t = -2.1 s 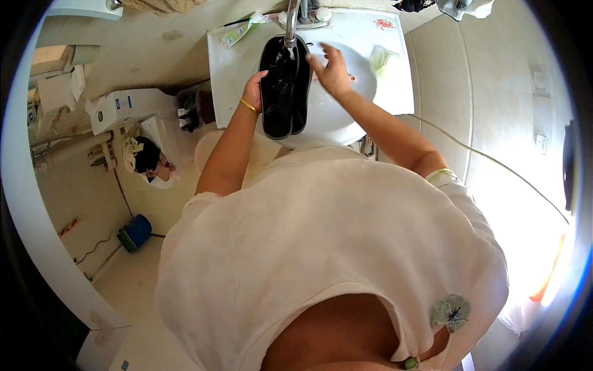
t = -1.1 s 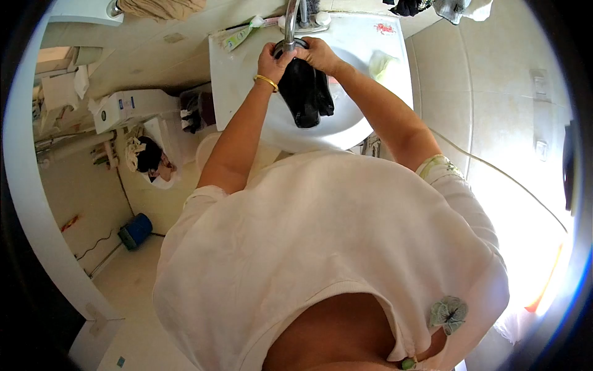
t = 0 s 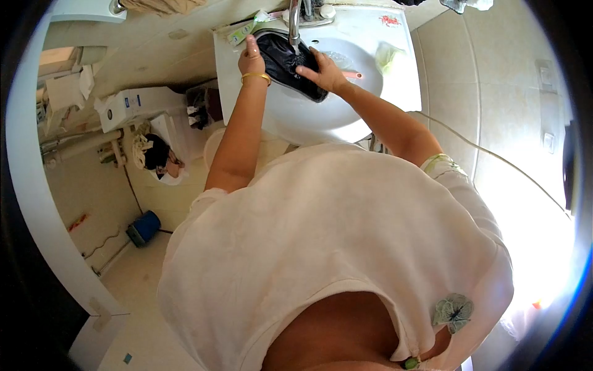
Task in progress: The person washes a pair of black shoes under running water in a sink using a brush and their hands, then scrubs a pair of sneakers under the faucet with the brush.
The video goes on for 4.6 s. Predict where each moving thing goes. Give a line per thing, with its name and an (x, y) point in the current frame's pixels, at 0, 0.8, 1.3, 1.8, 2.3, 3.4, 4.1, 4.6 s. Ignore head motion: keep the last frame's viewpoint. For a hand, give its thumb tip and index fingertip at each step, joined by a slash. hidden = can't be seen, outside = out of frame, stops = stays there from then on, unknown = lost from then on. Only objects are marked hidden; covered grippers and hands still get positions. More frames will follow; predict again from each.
black shoe: (285, 65) (279, 65) (278, 81) (282, 93) (277, 110) (267, 117) (260, 116) (258, 116)
black shoe: (298, 58) (292, 67) (288, 72) (298, 83) hidden (275, 106) (288, 102) (278, 94)
left hand: (247, 34)/(260, 49) (268, 54)/(276, 53) (278, 69)/(271, 66) (264, 81)/(273, 75) (257, 104)/(261, 95) (259, 102)/(249, 93) (236, 110)/(243, 92) (216, 104)/(232, 83)
right hand: (296, 71)/(311, 47) (295, 50)/(307, 61) (278, 43)/(289, 61) (288, 53)/(284, 79) (297, 90)/(296, 98) (247, 76)/(270, 61) (288, 80)/(280, 80) (261, 72)/(274, 56)

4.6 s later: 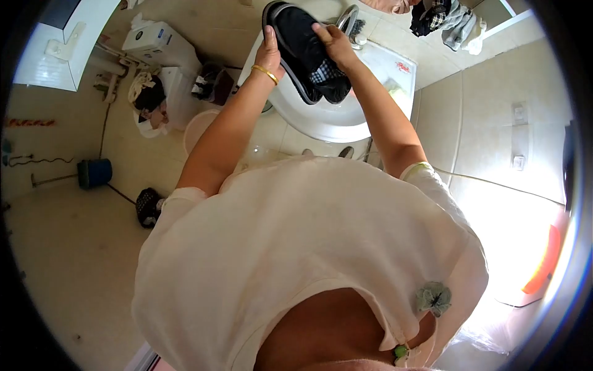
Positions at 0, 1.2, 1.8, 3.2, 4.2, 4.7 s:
black shoe: (288, 60) (282, 62) (292, 62) (259, 114) (251, 201) (286, 234)
black shoe: (311, 53) (298, 59) (309, 73) (267, 88) (248, 165) (239, 217)
left hand: (273, 27)/(282, 32) (290, 28)/(280, 33) (313, 40)/(305, 42) (194, 135)/(212, 127) (225, 255)/(226, 250) (256, 281)/(256, 276)
right hand: (313, 26)/(320, 30) (323, 52)/(323, 61) (324, 35)/(317, 50) (254, 114)/(259, 105) (212, 232)/(211, 238) (213, 262)/(215, 264)

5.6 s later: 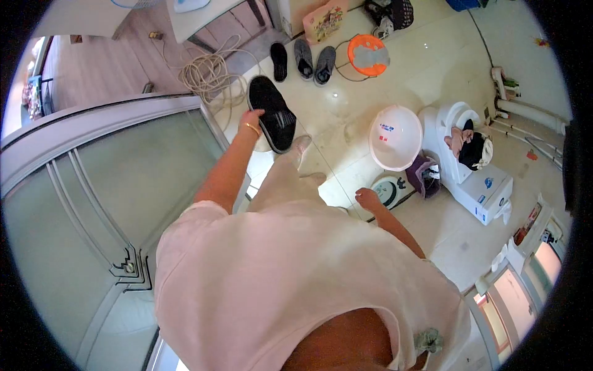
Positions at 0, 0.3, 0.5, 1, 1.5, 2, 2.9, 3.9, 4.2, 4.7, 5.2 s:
black shoe: (273, 114) (257, 53) (261, 46) stops
rectangular metal tray: hidden hidden hidden hidden hidden hidden (290, 196) (290, 196) (290, 195) (292, 208) (302, 310)
left hand: (262, 110)/(261, 105) (220, 63)/(210, 63) (219, 92)/(215, 91) (279, 149)/(278, 145) (332, 152)/(328, 149) (377, 269)/(377, 261) (353, 279)/(354, 287) (372, 268)/(373, 278) (384, 264)/(384, 275) (348, 278)/(351, 286) (351, 280)/(350, 292)
right hand: (355, 197)/(356, 193) (353, 191)/(353, 188) (353, 191)/(354, 188) (357, 209)/(357, 207) (348, 264)/(347, 262) (329, 295)/(329, 291) (266, 224)/(262, 220) (279, 196)/(277, 195) (283, 190)/(278, 192) (282, 202)/(280, 202) (285, 307)/(284, 308)

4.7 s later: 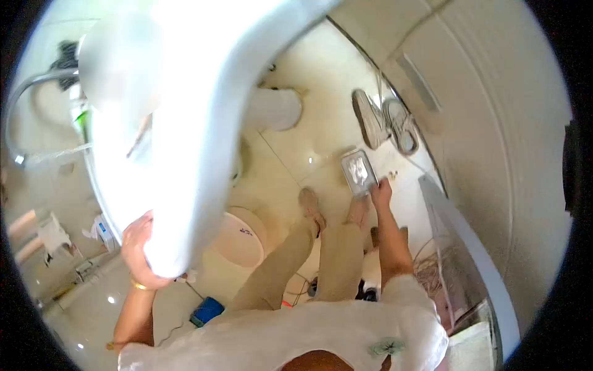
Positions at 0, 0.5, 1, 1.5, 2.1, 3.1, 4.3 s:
rectangular metal tray: (359, 173) (233, 110) (45, 51) outside hidden hidden hidden
beige sneaker: (369, 119) (369, 119) (369, 119) (369, 119) (369, 119) (372, 137) (313, 305)
beige sneaker: (400, 125) (400, 125) (400, 125) (400, 125) (400, 125) (401, 124) (386, 288)
left hand: (181, 261)/(152, 225) (172, 266)/(137, 232) (163, 267)/(129, 236) (166, 264)/(133, 231) (180, 254)/(150, 219) (168, 249)/(152, 225) (169, 266)/(136, 235)
right hand: (375, 185)/(379, 185) (482, 194)/(493, 194) (60, 40)/(64, 32) (111, 13)/outside (389, 167)/(392, 163) (390, 152)/(393, 148) outside/(366, 369)

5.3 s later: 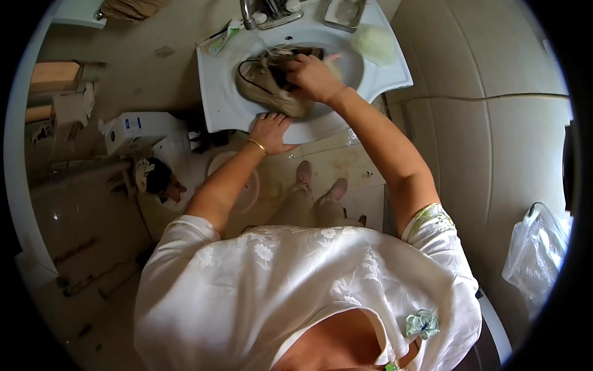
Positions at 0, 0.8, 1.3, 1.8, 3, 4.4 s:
beige sneaker: (295, 58) (313, 66) (313, 66) (313, 66) (313, 62) (294, 48)
left hand: (292, 146)/(288, 119) (292, 143)/(290, 117) (291, 142)/(288, 116) (288, 132)/(288, 116) (295, 78)/(296, 47) (274, 86)/(253, 67)
right hand: (295, 93)/(295, 83) (332, 103)/(337, 99) (330, 102)/(335, 101) (330, 103)/(335, 100) (322, 46)/(320, 47) (314, 47)/(330, 46)

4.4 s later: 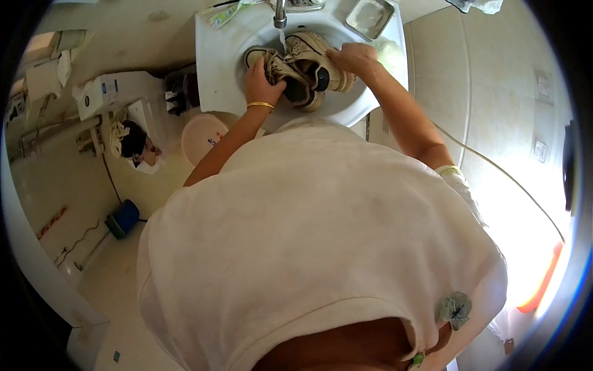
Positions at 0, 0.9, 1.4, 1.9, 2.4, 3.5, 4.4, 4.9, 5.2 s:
beige sneaker: (283, 78) (274, 72) (237, 60) (249, 50) (212, 49) (216, 36) stops
beige sneaker: (319, 62) (309, 65) (309, 65) (309, 65) (309, 65) (307, 72) (314, 65) (309, 71) (302, 62)
pink scrub brush: hidden (320, 52) (298, 67) (311, 70) (317, 73) (349, 65) (329, 64) (328, 65) (336, 71)
left hand: (281, 82)/(262, 57) (245, 60)/(248, 52) (223, 67)/(235, 55) (230, 69)/(238, 68) (190, 59)/(198, 57) (286, 63)/(279, 55) (276, 49)/(290, 61) (283, 40)/(297, 42) (288, 46)/(296, 49)
right hand: (332, 55)/(346, 56) (341, 70)/(347, 67) (323, 83)/(326, 85) (336, 88)/(339, 85) (346, 94)/(348, 89) (364, 83)/(366, 81) (349, 91)/(350, 77) (345, 90)/(344, 74) (354, 95)/(353, 81)

